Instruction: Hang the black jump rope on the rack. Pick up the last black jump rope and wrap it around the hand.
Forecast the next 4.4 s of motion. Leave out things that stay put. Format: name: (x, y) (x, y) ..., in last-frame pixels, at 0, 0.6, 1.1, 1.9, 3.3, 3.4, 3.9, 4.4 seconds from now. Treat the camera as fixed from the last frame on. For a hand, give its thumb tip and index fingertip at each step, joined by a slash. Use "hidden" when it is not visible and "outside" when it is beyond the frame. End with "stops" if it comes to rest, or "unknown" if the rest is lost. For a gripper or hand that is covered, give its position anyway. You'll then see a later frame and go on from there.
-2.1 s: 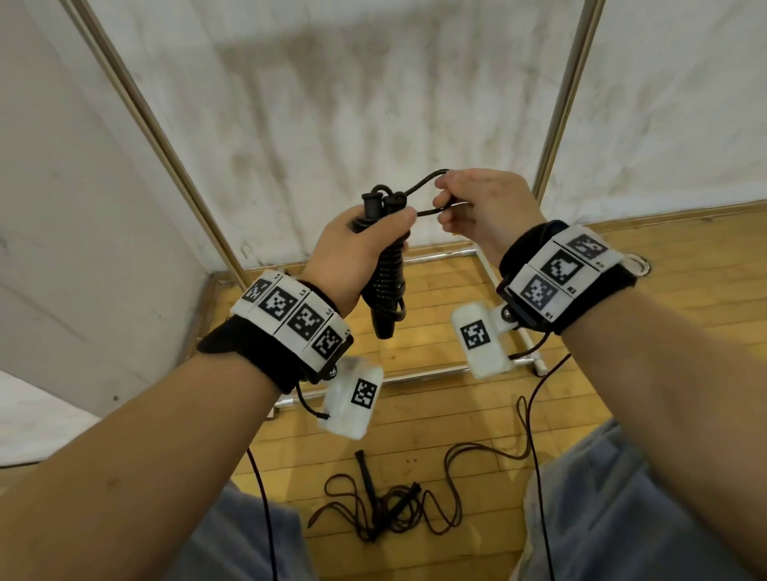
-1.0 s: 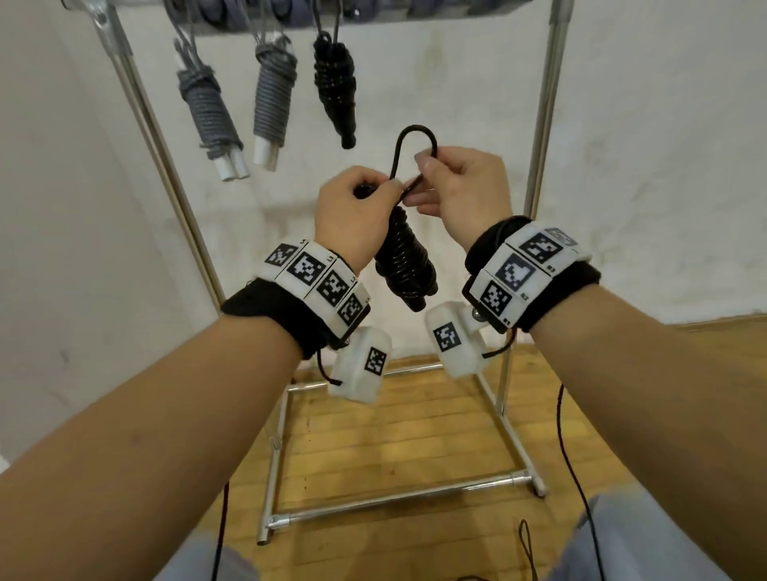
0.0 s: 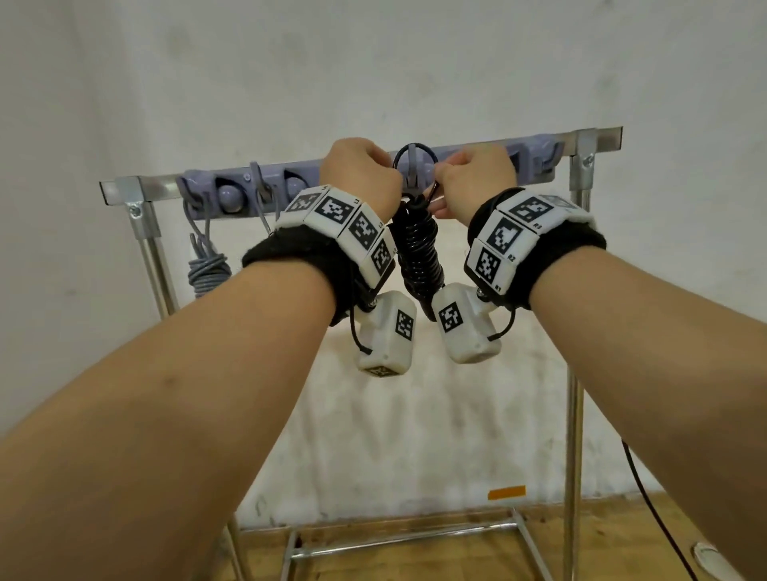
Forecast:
coiled black jump rope: (417, 246) (431, 272) (431, 272) hidden hidden hidden hidden hidden
left hand: (387, 173)/(398, 165) (405, 211)/(410, 202) (380, 522)/(384, 493) outside outside/(357, 563) (373, 559)/(359, 575) (232, 537)/(221, 535) (331, 536)/(318, 546)
right hand: (433, 168)/(431, 179) (441, 222)/(440, 216) (405, 496)/(412, 512) outside (429, 557)/(427, 548) (428, 541)/(424, 544) (478, 539)/(480, 520) (443, 541)/(433, 517)

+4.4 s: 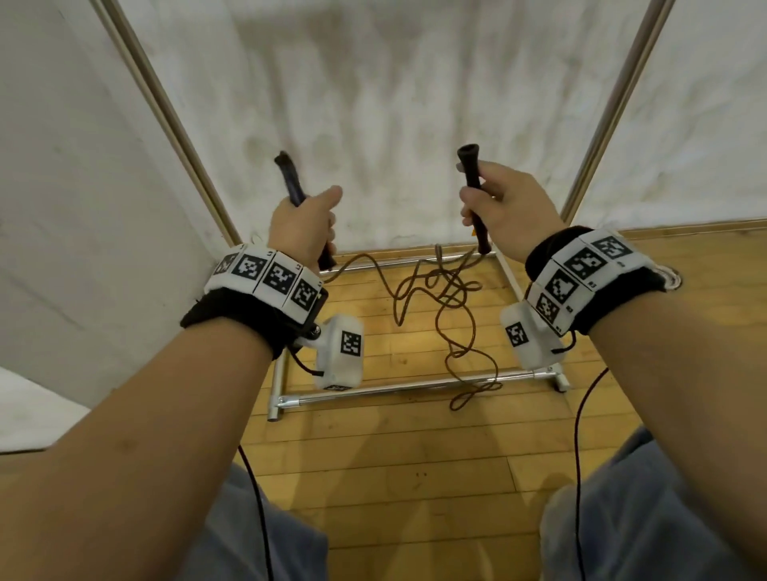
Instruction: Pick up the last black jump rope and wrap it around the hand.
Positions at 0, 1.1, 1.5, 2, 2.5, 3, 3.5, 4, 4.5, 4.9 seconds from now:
black-handled jump rope with loose dark cord: (434, 278) (397, 228) (430, 279) (441, 258) (421, 293) (414, 293) (404, 314) (391, 297) (397, 326) (388, 320)
left hand: (338, 192)/(324, 202) (261, 172)/(275, 203) (307, 187)/(314, 205) (327, 208)/(323, 229) (432, 240)/(417, 232) (422, 258)/(419, 269) (366, 211)/(367, 245) (377, 207)/(390, 216) (373, 214)/(352, 239) (321, 201)/(333, 194)
right hand: (465, 186)/(453, 169) (502, 261)/(510, 273) (476, 223)/(472, 241) (501, 172)/(482, 177) (433, 178)/(420, 195) (449, 159)/(424, 170) (463, 217)/(471, 202) (383, 272)/(387, 260) (434, 201)/(425, 243) (463, 200)/(452, 218)

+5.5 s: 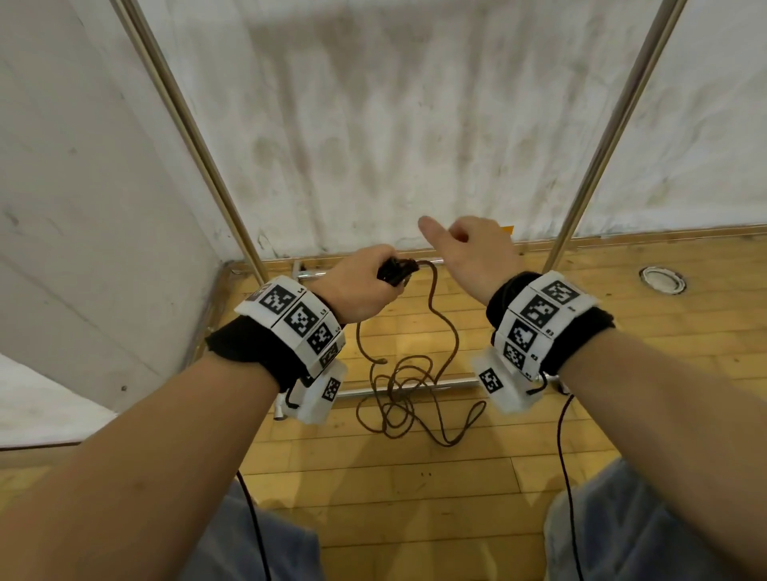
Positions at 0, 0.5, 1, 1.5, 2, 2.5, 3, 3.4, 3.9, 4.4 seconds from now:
black-handled jump rope with loose dark cord: (401, 273) (394, 241) (412, 227) (342, 195) (267, 161) (180, 192) (349, 221) (403, 246) (271, 209) (272, 207)
left hand: (403, 283)/(405, 271) (392, 267)/(389, 270) (407, 249)/(396, 265) (364, 198)/(367, 212) (280, 152)/(300, 159) (187, 184)/(188, 184) (389, 235)/(368, 243) (409, 280)/(404, 278) (283, 212)/(282, 214) (288, 210)/(286, 214)
right hand: (419, 217)/(438, 254) (432, 204)/(433, 232) (465, 178)/(464, 219) (403, 257)/(419, 279) (414, 334)/(432, 349) (513, 301)/(513, 279) (428, 281)/(433, 276) (430, 288)/(428, 275) (475, 251)/(482, 276) (539, 218)/(521, 233)

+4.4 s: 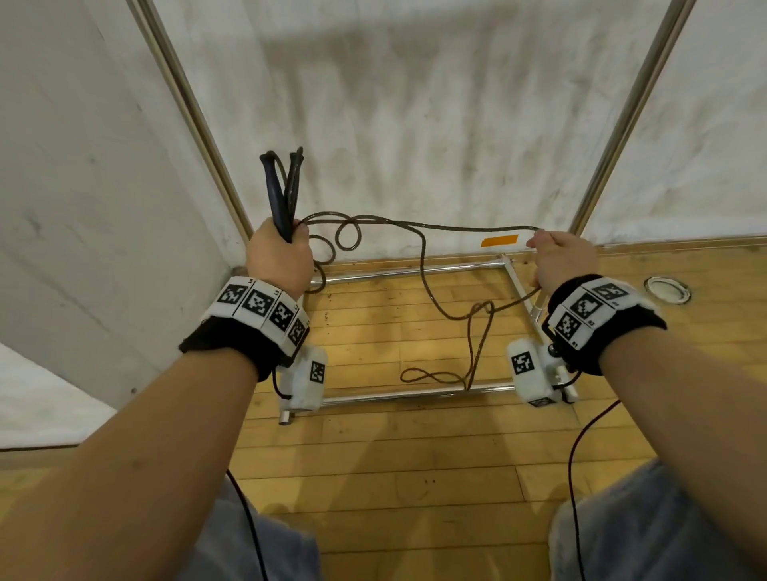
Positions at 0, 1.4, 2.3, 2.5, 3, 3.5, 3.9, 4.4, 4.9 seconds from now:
black-handled jump rope with loose dark cord: (284, 216) (384, 208) (401, 237) (397, 251) (409, 244) (409, 228) (352, 200) (368, 211) (315, 202)
left hand: (299, 219)/(297, 223) (402, 209)/(420, 216) (402, 242)/(392, 254) (391, 264)/(384, 268) (397, 261)/(389, 264) (398, 243)/(392, 247) (369, 193)/(377, 207) (374, 204)/(390, 218) (331, 202)/(338, 209)
right hand: (543, 228)/(525, 242) (354, 303)/(357, 281) (416, 242)/(422, 229) (424, 234)/(424, 244) (459, 214)/(442, 218) (466, 203)/(446, 209) (400, 274)/(392, 292) (380, 300)/(384, 323) (394, 306)/(406, 333)

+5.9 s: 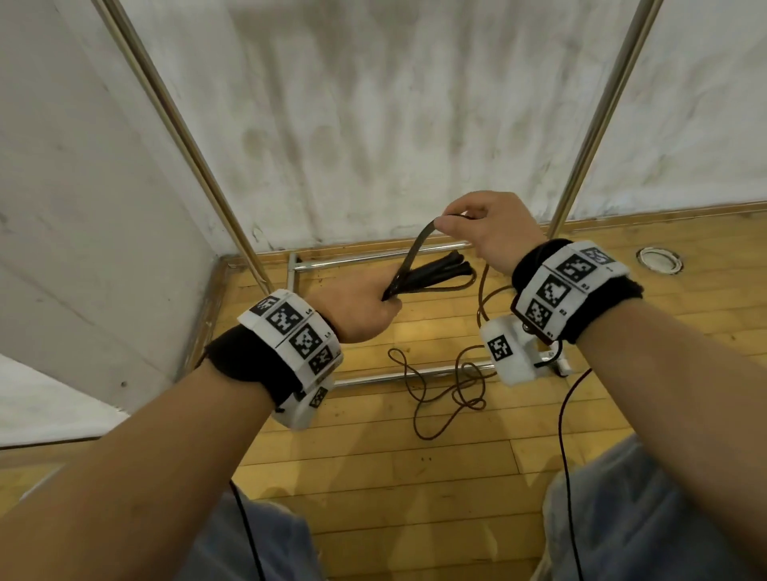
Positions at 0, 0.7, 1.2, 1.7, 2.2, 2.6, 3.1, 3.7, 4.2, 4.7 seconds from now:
black-handled jump rope with loose dark cord: (413, 278) (356, 210) (357, 213) (402, 250) (397, 258) (412, 276) (377, 205) (367, 206) (368, 225) (404, 265)
left hand: (398, 294)/(412, 289) (366, 215)/(348, 213) (365, 221)/(353, 227) (396, 259)/(396, 272) (369, 281)/(373, 272) (394, 291)/(400, 294) (369, 225)/(356, 199) (367, 214)/(354, 208) (364, 233)/(348, 231) (413, 281)/(389, 267)
right hand: (433, 214)/(436, 223) (371, 260)/(406, 292) (369, 256)/(407, 287) (420, 215)/(421, 250) (406, 218)/(422, 258) (437, 210)/(437, 216) (391, 248)/(398, 283) (371, 248)/(414, 275) (409, 217)/(422, 258) (418, 209)/(423, 245)

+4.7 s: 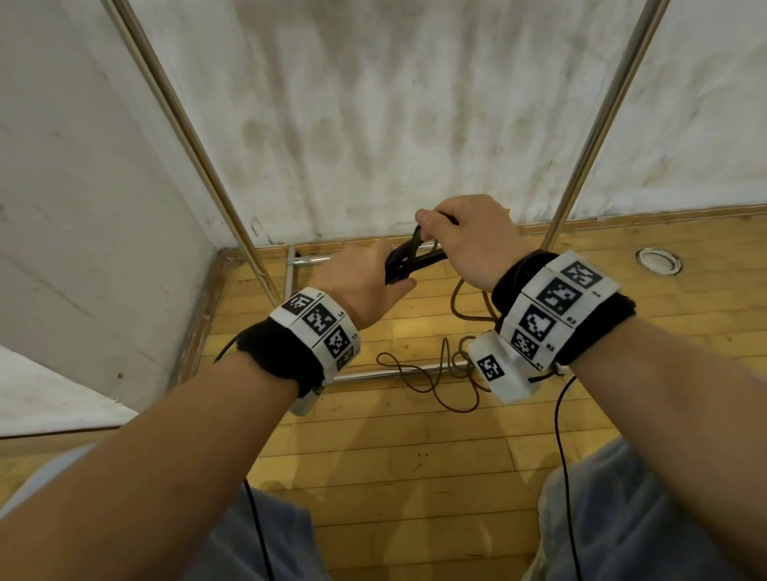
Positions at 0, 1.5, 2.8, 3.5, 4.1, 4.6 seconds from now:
black-handled jump rope with loose dark cord: (405, 260) (387, 180) (403, 267) (424, 263) (381, 192) (365, 177)
left hand: (414, 276)/(390, 261) (378, 190)/(379, 198) (399, 284)/(391, 268) (433, 276)/(424, 276) (384, 191)/(384, 192) (372, 171)/(359, 178)
right hand: (421, 203)/(425, 239) (395, 226)/(396, 233) (420, 235)/(425, 253) (430, 219)/(442, 244) (389, 224)/(386, 261) (390, 234)/(380, 257)

